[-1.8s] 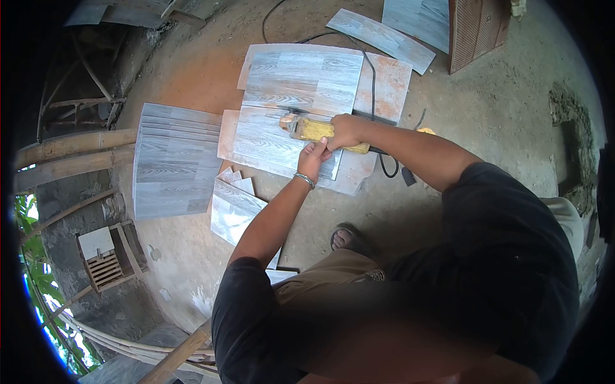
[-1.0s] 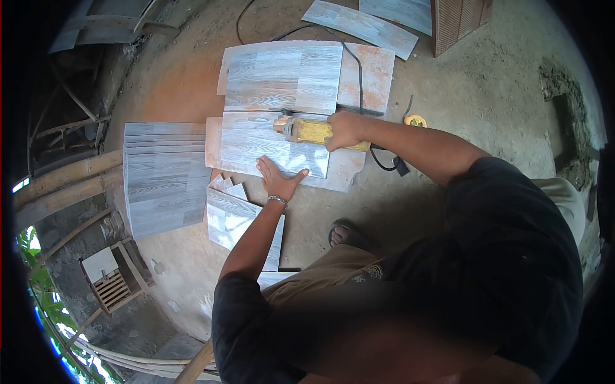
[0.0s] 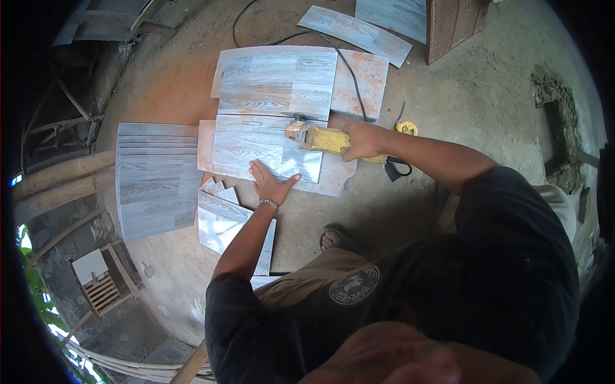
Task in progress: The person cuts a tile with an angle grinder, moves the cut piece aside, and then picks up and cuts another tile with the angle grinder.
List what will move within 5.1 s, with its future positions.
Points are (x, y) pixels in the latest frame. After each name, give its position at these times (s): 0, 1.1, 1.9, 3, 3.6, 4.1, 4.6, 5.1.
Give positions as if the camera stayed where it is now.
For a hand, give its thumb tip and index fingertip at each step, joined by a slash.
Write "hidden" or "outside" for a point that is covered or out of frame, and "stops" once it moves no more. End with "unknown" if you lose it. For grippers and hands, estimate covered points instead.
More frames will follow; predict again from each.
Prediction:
yellow angle grinder: (327, 140) (364, 39) (360, 45) (371, 47) (342, 59) (340, 57) stops
grey wood-grain tile piece: (266, 147) (266, 147) (266, 147) (263, 152) (261, 160) (257, 156) (285, 164) (282, 166)
grey wood-grain tile piece with orange dust: (278, 84) (278, 84) (274, 72) stops
left hand: (300, 178)/(255, 162) (289, 175)/(245, 155) (281, 117)/(267, 102) (261, 157)/(243, 166) (294, 200)/(301, 206) (267, 203)/(279, 201) (313, 216)/(322, 214) (306, 212)/(306, 199)
right hand: (344, 158)/(339, 134) (371, 62)/(374, 59) (365, 69)/(369, 66) (377, 74)/(381, 72) (347, 83)/(350, 81) (346, 83)/(350, 81) (348, 78)/(351, 76) unknown

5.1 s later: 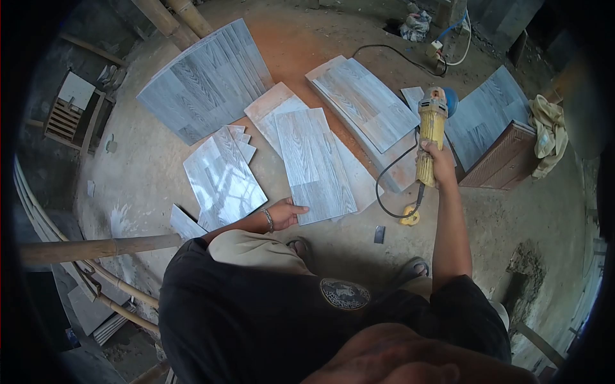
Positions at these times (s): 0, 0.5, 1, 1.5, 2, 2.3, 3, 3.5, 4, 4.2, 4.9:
yellow angle grinder: (433, 128) (431, 129) (433, 133) (436, 134) (433, 133) (433, 134) (421, 129) (419, 130) (419, 132) (417, 133) (398, 126)
grey wood-grain tile piece: (314, 165) (289, 135) (299, 136) (312, 156) (310, 155) (309, 156) (309, 152) (315, 150) stops
left hand: (307, 209)/(312, 202) (256, 153)/(269, 151) (267, 157)/(281, 155) (310, 195)/(314, 196) (302, 146)/(298, 131) (312, 126)/(305, 104) (311, 228)/(332, 218) (321, 207)/(340, 176) (311, 183)/(303, 138) (302, 178)/(286, 137) (306, 182)/(292, 141)

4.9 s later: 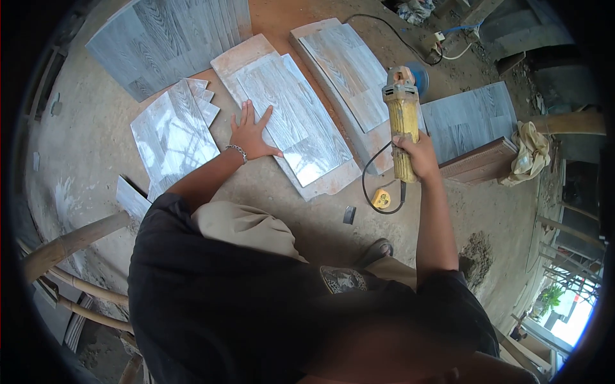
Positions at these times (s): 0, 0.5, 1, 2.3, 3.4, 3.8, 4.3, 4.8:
yellow angle grinder: (404, 116) (370, 113) (315, 92) (309, 93) (306, 95) (306, 94) (307, 95) (303, 90)
left hand: (281, 156)/(268, 106) (287, 149)/(269, 99) (301, 122)/(285, 96) (284, 118)/(261, 84) (295, 136)/(259, 89) stops
right hand: (396, 139)/(397, 137) (368, 137)/(375, 133) (311, 112)/(327, 106) (311, 112)/(319, 110) (307, 114)/(318, 108) (306, 111)/(320, 106) (306, 112)/(321, 107) (304, 108)/(318, 103)

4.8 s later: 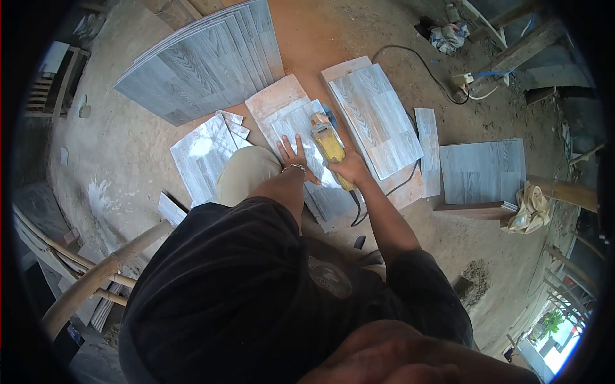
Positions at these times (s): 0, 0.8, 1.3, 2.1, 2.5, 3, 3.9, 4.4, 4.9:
yellow angle grinder: (330, 146) (325, 137) (328, 137) (337, 153) (336, 150) (329, 138) (338, 152) (342, 160) (346, 167)
right hand: (329, 167)/(342, 156) (324, 158)/(340, 148) (327, 160)/(333, 152) (338, 177)/(345, 166) (336, 173)/(343, 165) (328, 160)/(336, 153) (338, 176)/(345, 166) (342, 183)/(349, 173) (346, 190)/(352, 180)

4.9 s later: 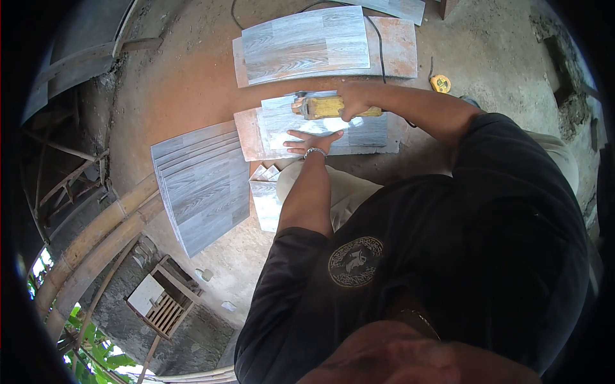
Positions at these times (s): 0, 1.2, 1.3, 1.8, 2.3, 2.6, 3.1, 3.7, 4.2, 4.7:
yellow angle grinder: (327, 107) (343, 106) (345, 105) (352, 105) (359, 106) (366, 106) (350, 105) (359, 107) (367, 105) (371, 105)
left hand: (340, 132)/(286, 134) (341, 132)/(286, 134) (341, 133)/(287, 134) (341, 133)/(286, 133) (340, 132)/(286, 134) (340, 132)/(286, 134) (341, 134)/(287, 136) (381, 143)/(338, 130) (381, 141)/(337, 128) (379, 142)/(330, 129)
right hand: (349, 119)/(348, 103) (365, 119)/(363, 104) (367, 119)/(365, 103) (371, 118)/(371, 104) (381, 120)/(377, 103) (386, 121)/(380, 104) (370, 118)/(352, 87) (377, 121)/(370, 94) (385, 120)/(385, 102) (389, 119)/(389, 104)

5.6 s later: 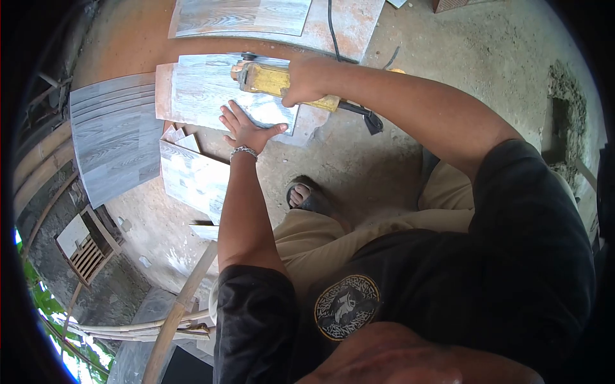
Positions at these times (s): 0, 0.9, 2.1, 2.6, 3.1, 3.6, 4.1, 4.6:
yellow angle grinder: (272, 81) (292, 85) (310, 87) (314, 90) (316, 90) (267, 82) (226, 78) (256, 80)
right hand: (291, 104)/(307, 86) (309, 109)/(322, 90) (329, 116)/(340, 91) (334, 118)/(345, 92) (335, 116)/(349, 94) (282, 108)/(300, 84) (238, 103)/(260, 78) (268, 106)/(287, 77)

